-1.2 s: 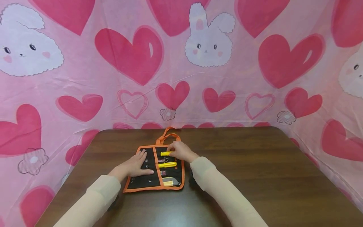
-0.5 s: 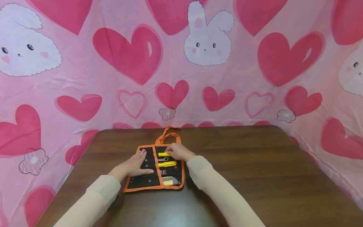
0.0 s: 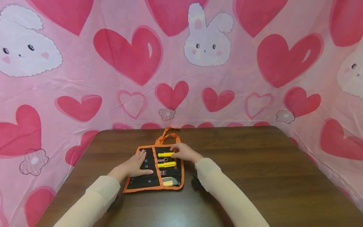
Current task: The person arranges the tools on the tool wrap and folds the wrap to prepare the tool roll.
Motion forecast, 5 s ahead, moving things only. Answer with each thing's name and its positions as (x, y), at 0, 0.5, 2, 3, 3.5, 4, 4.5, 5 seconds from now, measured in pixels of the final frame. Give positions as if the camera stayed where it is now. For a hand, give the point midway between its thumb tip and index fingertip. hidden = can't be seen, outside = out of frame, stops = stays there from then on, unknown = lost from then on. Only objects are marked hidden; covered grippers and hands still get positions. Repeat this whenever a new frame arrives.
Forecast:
right hand: (169, 155) (170, 156) (170, 151) (175, 169) (176, 186) (177, 184) (177, 178) (179, 169)

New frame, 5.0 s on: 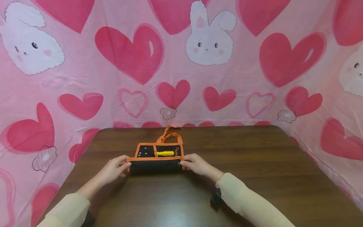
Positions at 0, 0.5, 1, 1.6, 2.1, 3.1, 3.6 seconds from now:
black tool wrap with orange trim: (157, 161) (158, 158) (158, 157) (158, 158) (158, 157) (159, 151) (160, 150)
left hand: (130, 165) (131, 151) (132, 155) (134, 163) (133, 163) (135, 147) (137, 145)
right hand: (181, 167) (180, 159) (178, 157) (179, 161) (179, 159) (180, 143) (180, 144)

